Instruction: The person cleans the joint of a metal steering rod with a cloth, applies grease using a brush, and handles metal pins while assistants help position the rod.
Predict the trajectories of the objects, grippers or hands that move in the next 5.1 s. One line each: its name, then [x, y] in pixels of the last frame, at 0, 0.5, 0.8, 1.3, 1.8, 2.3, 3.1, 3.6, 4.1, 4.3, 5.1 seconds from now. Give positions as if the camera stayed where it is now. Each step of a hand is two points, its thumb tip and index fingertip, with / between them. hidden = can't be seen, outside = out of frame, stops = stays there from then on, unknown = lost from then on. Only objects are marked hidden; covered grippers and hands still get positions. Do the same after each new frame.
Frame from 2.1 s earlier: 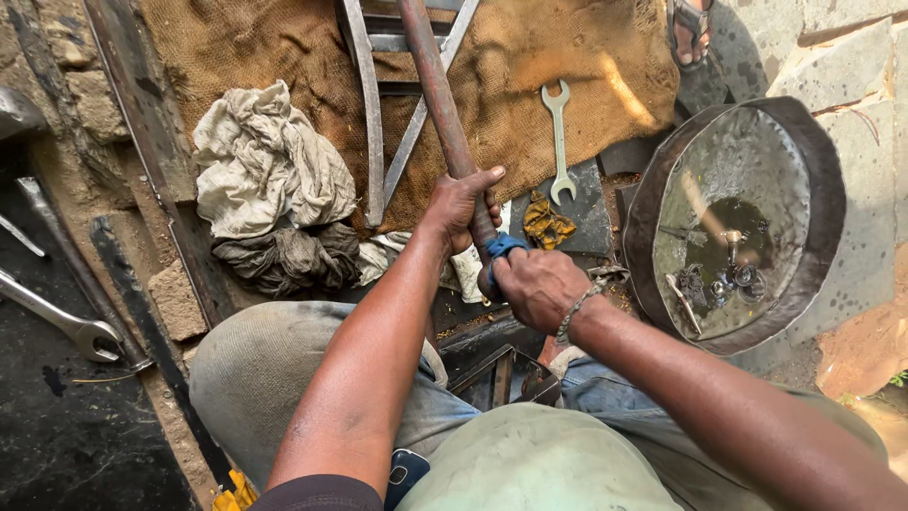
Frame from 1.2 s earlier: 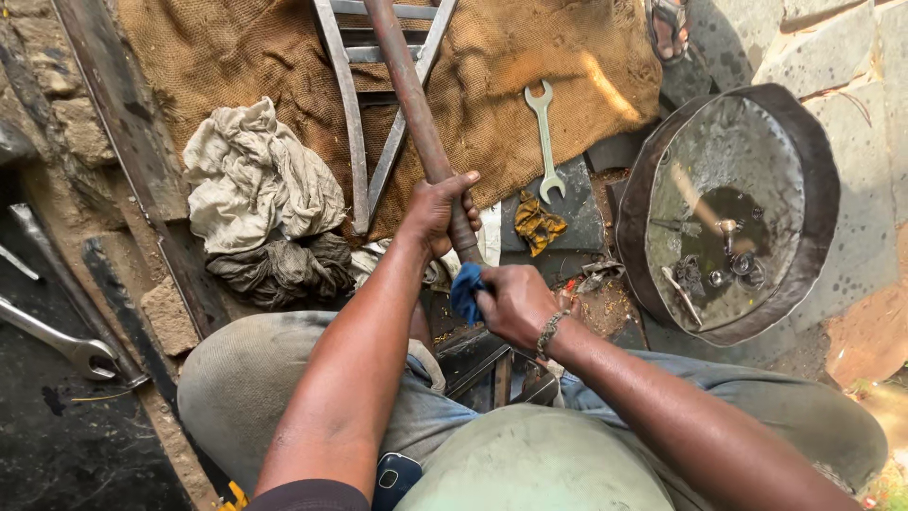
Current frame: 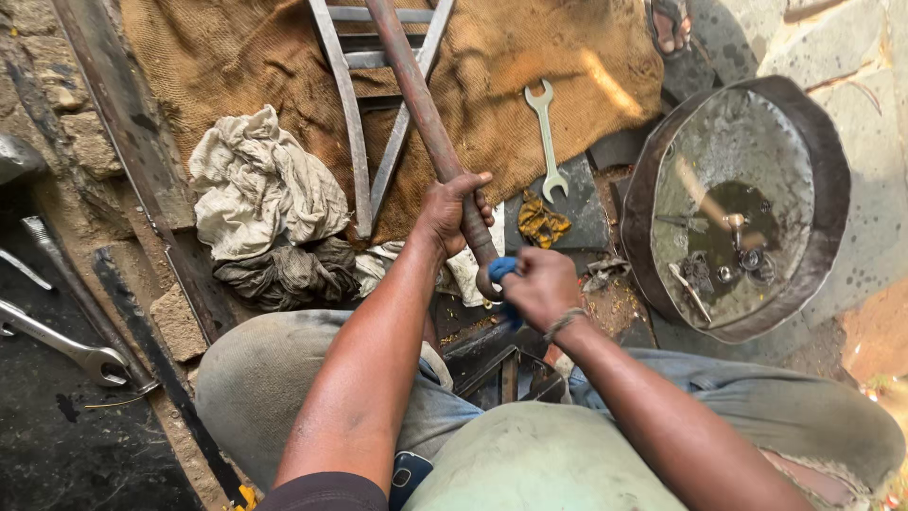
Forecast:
rusty metal steering rod: [420, 105] [420, 97] [419, 94] [426, 88] [425, 92] [428, 99] [420, 93] [414, 75] [412, 75] [419, 85] [411, 76]
blue cloth: [504, 275] [493, 274] [500, 281] [467, 264] [502, 263] [496, 282] [496, 287] [496, 290] [512, 268] [488, 248] [533, 287]
left hand: [485, 177]/[476, 184] [488, 171]/[476, 179] [488, 171]/[475, 178] [483, 171]/[470, 176] [486, 171]/[476, 176] [482, 166]/[468, 169] [475, 174]/[466, 178] [467, 169]/[466, 177] [470, 176]/[466, 185] [479, 192]/[476, 199] [438, 121]/[440, 125]
right hand: [504, 273]/[518, 275] [526, 289]/[509, 278] [518, 287]/[514, 287] [491, 268]/[484, 281] [511, 288]/[511, 251] [490, 270]/[498, 298] [505, 311]/[495, 306] [498, 295]/[485, 261] [515, 262]/[499, 245] [486, 258]/[478, 234] [529, 295]/[542, 275]

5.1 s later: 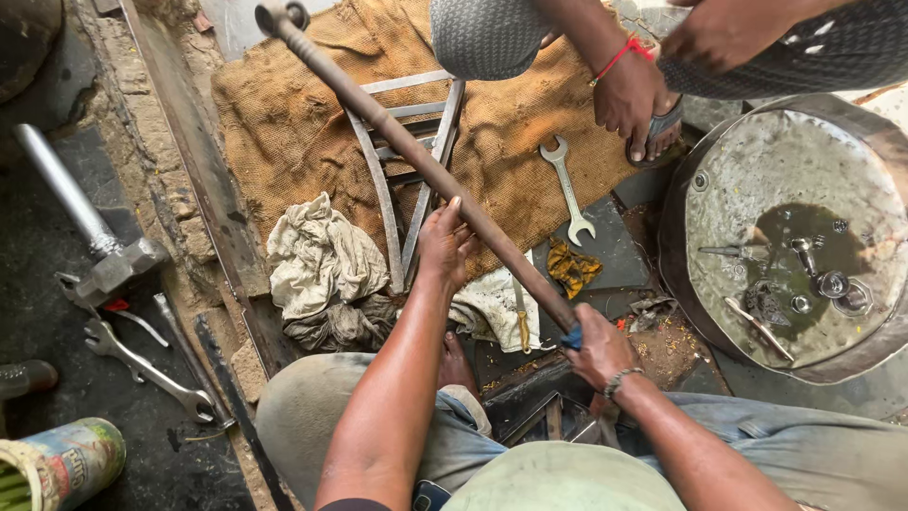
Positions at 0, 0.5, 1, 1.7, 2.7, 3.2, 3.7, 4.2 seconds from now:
rusty metal steering rod: [430, 170] [406, 195] [430, 208] [466, 141] [782, 292] [532, 228] [458, 194] [433, 180]
blue cloth: [572, 338] [570, 331] [461, 217] [496, 200] [582, 274] [615, 304] [499, 272] [577, 326]
left hand: [453, 202]/[459, 204] [437, 192]/[440, 206] [468, 227]/[478, 224] [570, 249]/[559, 225] [609, 247]/[674, 210] [441, 179]/[450, 168] [482, 217]/[490, 222] [463, 214]/[471, 219]
right hand: [570, 346]/[578, 325] [572, 342]/[562, 314] [460, 229]/[472, 204] [479, 202]/[503, 180] unknown

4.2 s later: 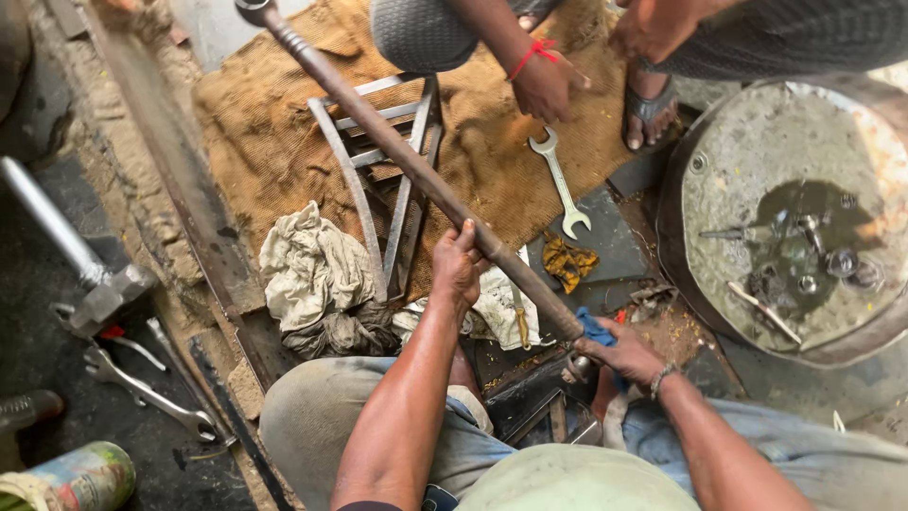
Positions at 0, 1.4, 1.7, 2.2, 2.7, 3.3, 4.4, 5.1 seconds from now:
rusty metal steering rod: [434, 187] [393, 145] [374, 146] [383, 162] [388, 164] [405, 155] [410, 165] [409, 169]
blue cloth: [593, 329] [588, 301] hidden hidden hidden hidden hidden hidden
left hand: [467, 222]/[476, 226] [467, 213]/[478, 214] [463, 207]/[470, 219] [457, 210]/[463, 233] [470, 209]/[470, 226] [466, 220]/[479, 234] [512, 330]/[495, 311] [508, 326]/[493, 315]
right hand: [582, 341]/[587, 326] [570, 324]/[592, 297] [515, 323]/[528, 278] [512, 331]/[515, 294] [509, 334]/[514, 300] [517, 300]/[517, 299] [504, 311]/[521, 274] [503, 296]/[512, 296]

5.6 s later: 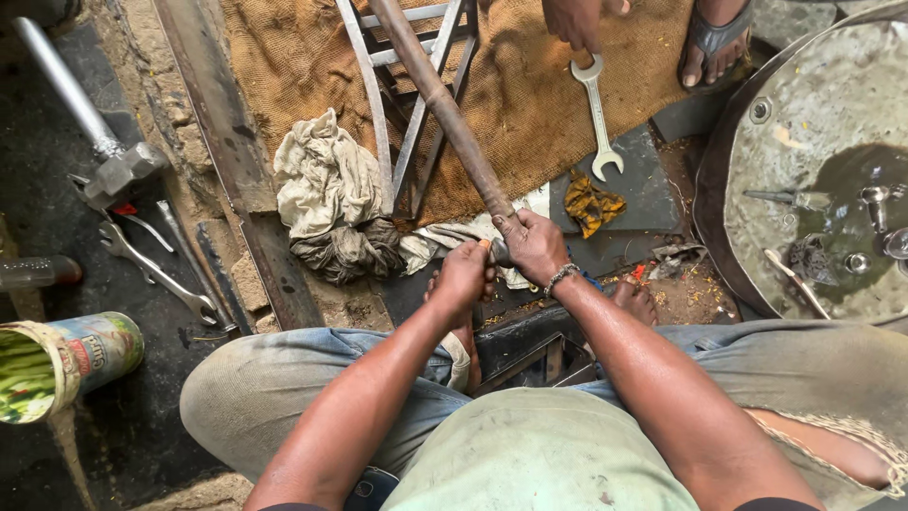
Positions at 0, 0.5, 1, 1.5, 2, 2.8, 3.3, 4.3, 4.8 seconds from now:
rusty metal steering rod: [421, 71] [420, 78] [425, 81] [432, 100] [443, 105] [450, 142] [456, 130] [391, 101] [406, 126]
dark mobile phone: [370, 490] [370, 490] [370, 490] [370, 490] [373, 506] outside outside hidden hidden
left hand: [486, 242]/[489, 259] [485, 246]/[491, 261] [499, 250]/[500, 263] [469, 225]/[461, 210] outside/[360, 448] outside outside [471, 161]/[473, 177] [432, 203]/[393, 183]
right hand: [497, 219]/[508, 234] [497, 244]/[500, 237] [504, 259]/[505, 234] [500, 254]/[506, 233] [502, 235]/[504, 221] [503, 219]/[499, 206] [505, 242]/[508, 236] [535, 297]/[531, 244] [502, 268]/[507, 260]

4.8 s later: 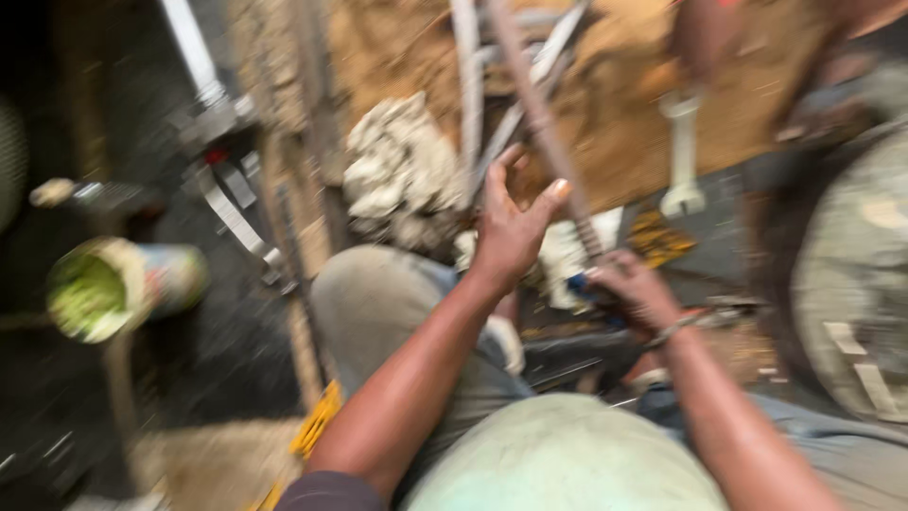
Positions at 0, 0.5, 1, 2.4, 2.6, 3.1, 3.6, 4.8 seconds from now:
rusty metal steering rod: [533, 106] [583, 134] [562, 126] [512, 105] [518, 107] [531, 107] [529, 110] [522, 91]
left hand: [560, 187]/[521, 159] [294, 510]/[265, 500] outside [597, 219]/[573, 215] [594, 224]/[569, 217] [606, 219]/[593, 223] [596, 220]/[583, 225] [595, 255]/[572, 263]
right hand: [595, 268]/[599, 261] [618, 267]/[620, 255] [614, 275]/[618, 264] [618, 281]/[612, 265] [601, 297]/[607, 262] [633, 268]/[611, 271] [620, 274]/[614, 282] [613, 273]/[615, 283]

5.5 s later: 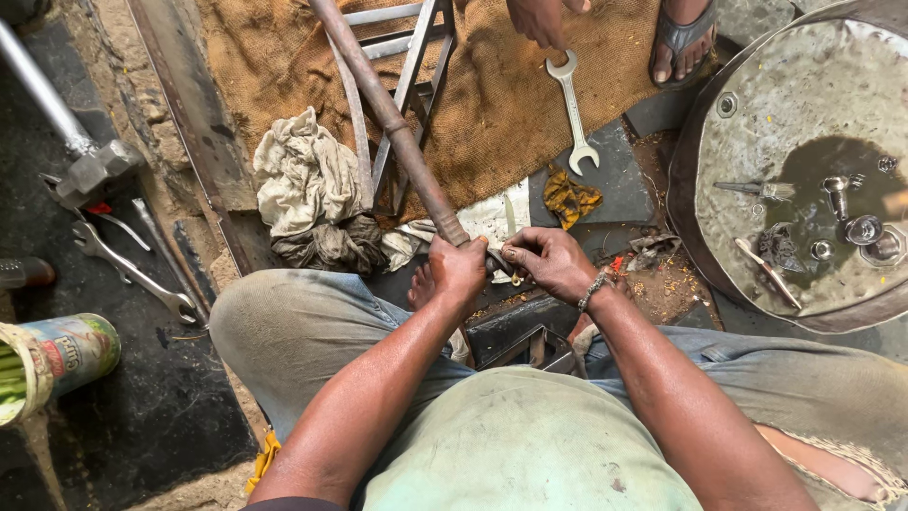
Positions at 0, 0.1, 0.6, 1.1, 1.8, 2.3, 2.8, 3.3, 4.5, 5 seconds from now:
rusty metal steering rod: [375, 91] [375, 91] [375, 95] [354, 93] [392, 89] [413, 102] [405, 88] [406, 91] [400, 71] [398, 65]
silver double open-ended wrench: [572, 111] [572, 111] [572, 111] [572, 111] [572, 124] [536, 254] [579, 201] [712, 262] [562, 245] [553, 232]
left hand: [486, 242]/[461, 248] [485, 243]/[460, 247] [492, 233]/[469, 241] [475, 256]/[446, 253] [468, 211]/[453, 227] [487, 192]/[472, 215] [485, 192]/[474, 213] [489, 191]/[478, 212] [488, 185]/[477, 207] [491, 187]/[483, 214]
right hand: [506, 252]/[503, 254] [508, 254]/[503, 253] [515, 263]/[505, 247] [558, 190]/[558, 189] [566, 161]/[580, 157] [566, 279]/[568, 268] [595, 275]/[595, 273] [624, 299]/[611, 290] [595, 279]/[599, 249] [572, 284]/[578, 266]

